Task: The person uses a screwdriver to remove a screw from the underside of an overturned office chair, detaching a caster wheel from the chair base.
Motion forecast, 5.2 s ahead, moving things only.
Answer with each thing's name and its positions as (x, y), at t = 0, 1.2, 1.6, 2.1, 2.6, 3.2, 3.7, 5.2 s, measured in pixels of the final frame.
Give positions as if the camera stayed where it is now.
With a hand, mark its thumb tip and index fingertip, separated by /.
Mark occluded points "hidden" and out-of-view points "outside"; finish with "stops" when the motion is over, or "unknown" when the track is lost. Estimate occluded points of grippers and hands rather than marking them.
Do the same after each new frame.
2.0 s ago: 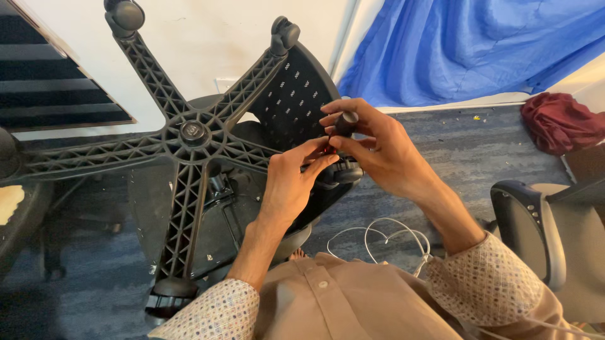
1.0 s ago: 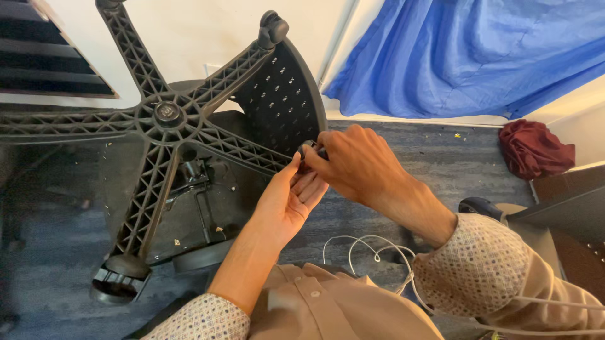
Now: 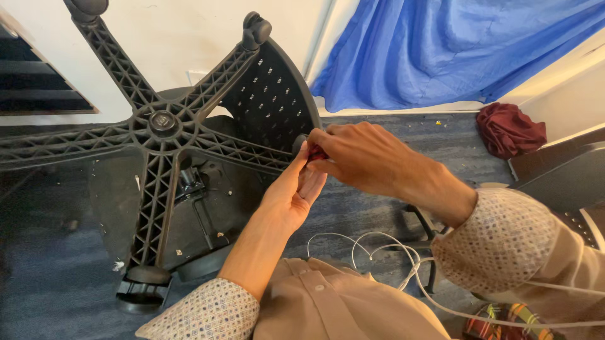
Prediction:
red and black handled screwdriver: (317, 153) (327, 123) (322, 117) (313, 111) (311, 108) (314, 106) (308, 103) (289, 98)
left hand: (303, 150)/(311, 156) (329, 142)/(309, 128) (325, 138)/(313, 131) (324, 133)/(306, 124) (323, 133)/(306, 123) (326, 134)/(310, 129) (320, 133)/(297, 122) (305, 120)/(290, 117)
right hand: (309, 166)/(318, 148) (330, 121)/(324, 107) (317, 118)/(317, 98) (302, 109)/(324, 94) (300, 113)/(320, 89) (295, 99)/(319, 97) (299, 110)/(309, 85) (291, 102)/(300, 72)

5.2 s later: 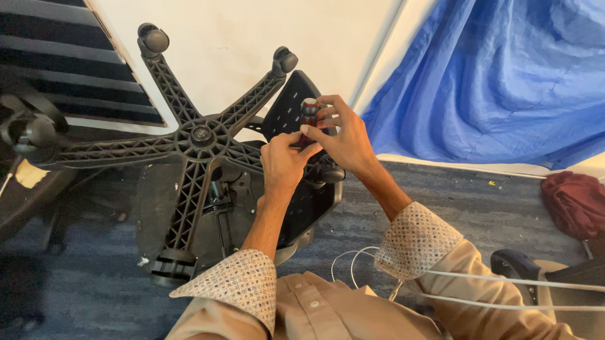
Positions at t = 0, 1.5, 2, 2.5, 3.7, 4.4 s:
red and black handled screwdriver: (307, 125) (320, 130) (318, 128) (319, 130) (320, 137) (317, 128)
left hand: (320, 147)/(308, 142) (327, 160)/(311, 137) (321, 154)/(317, 137) (321, 150)/(316, 133) (325, 158)/(308, 138) (319, 149)/(312, 137)
right hand: (306, 129)/(318, 103) (310, 132)/(324, 111) (315, 129)/(319, 101) (311, 128)/(310, 107) (309, 136)/(330, 120) (302, 129)/(324, 114)

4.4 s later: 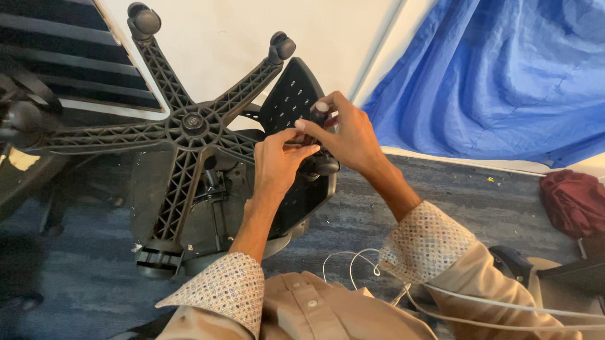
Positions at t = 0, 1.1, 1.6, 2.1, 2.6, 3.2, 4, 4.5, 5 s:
red and black handled screwdriver: (315, 125) (313, 119) (312, 132) (315, 131) (314, 124) (311, 125) (312, 133) (318, 138) (312, 162)
left hand: (316, 147)/(309, 134) (316, 141)/(305, 128) (323, 152)/(307, 131) (319, 148)/(311, 132) (316, 147)/(311, 135) (316, 147)/(311, 136) (317, 150)/(310, 137) (312, 162)/(311, 147) (295, 162)/(317, 163)
right hand: (298, 126)/(322, 110) (302, 114)/(330, 101) (301, 136)/(322, 113) (306, 127)/(311, 108) (304, 124)/(304, 99) (301, 122)/(304, 97) (303, 134)/(314, 118) (304, 149)/(311, 134) (305, 145)/(333, 154)

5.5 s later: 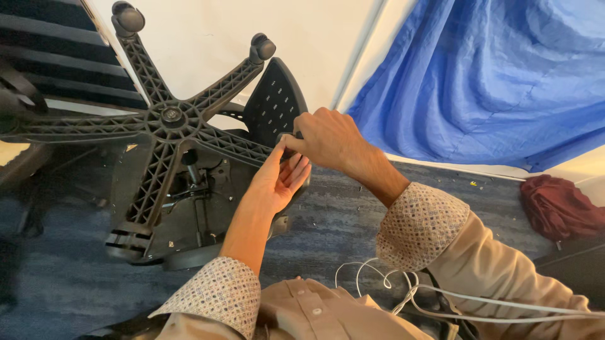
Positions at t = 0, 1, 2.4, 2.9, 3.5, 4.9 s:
red and black handled screwdriver: (291, 146) (295, 134) (296, 131) (301, 131) (302, 129) (302, 120)
left hand: (283, 142)/(293, 153) (290, 133)/(302, 138) (290, 129)/(303, 139) (295, 130)/(306, 138) (293, 129)/(304, 131) (294, 125)/(305, 137)
right hand: (288, 138)/(313, 146) (289, 130)/(311, 144) (284, 123)/(313, 129) (300, 115)/(318, 136) (296, 112)/(317, 133) (291, 132)/(306, 120)

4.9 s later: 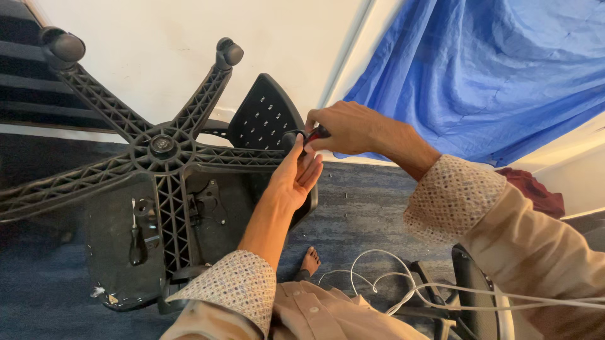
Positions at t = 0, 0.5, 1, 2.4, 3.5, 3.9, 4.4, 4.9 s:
left hand: (299, 138)/(309, 150) (299, 137)/(310, 148) (298, 139)/(310, 141) (298, 134)/(309, 142) (298, 136)/(307, 136) (294, 136)/(306, 140) (297, 135)/(308, 144) (300, 136)/(309, 145)
right hand: (307, 149)/(316, 135) (305, 127)/(325, 142) (308, 124)/(329, 145) (299, 124)/(320, 136) (305, 125)/(333, 141) (304, 135)/(313, 131) (307, 144)/(317, 133) (302, 124)/(331, 142)

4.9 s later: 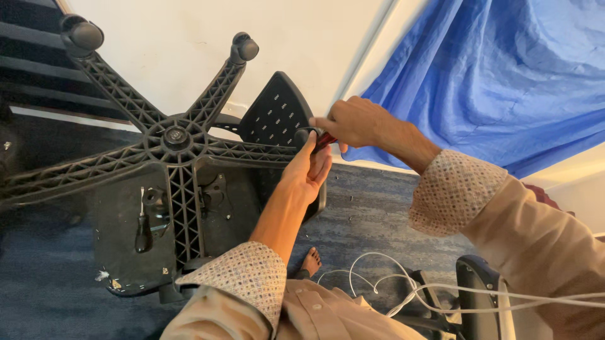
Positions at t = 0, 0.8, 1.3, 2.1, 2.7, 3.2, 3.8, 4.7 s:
red and black handled screwdriver: (324, 140) (325, 141) (325, 134) (319, 135) (318, 137) (320, 114) stops
left hand: (313, 135)/(320, 145) (311, 141)/(325, 142) (310, 140)/(321, 140) (307, 136)/(317, 138) (307, 132)/(316, 140) (273, 130)/(273, 125) (313, 129)/(306, 124) (329, 135)/(309, 116)
right hand: (316, 123)/(343, 142) (313, 121)/(351, 151) (320, 139)/(350, 147) (318, 119)/(340, 144) (309, 125)/(331, 140) (317, 102)/(331, 110) (310, 116)/(321, 99) (307, 111)/(320, 98)

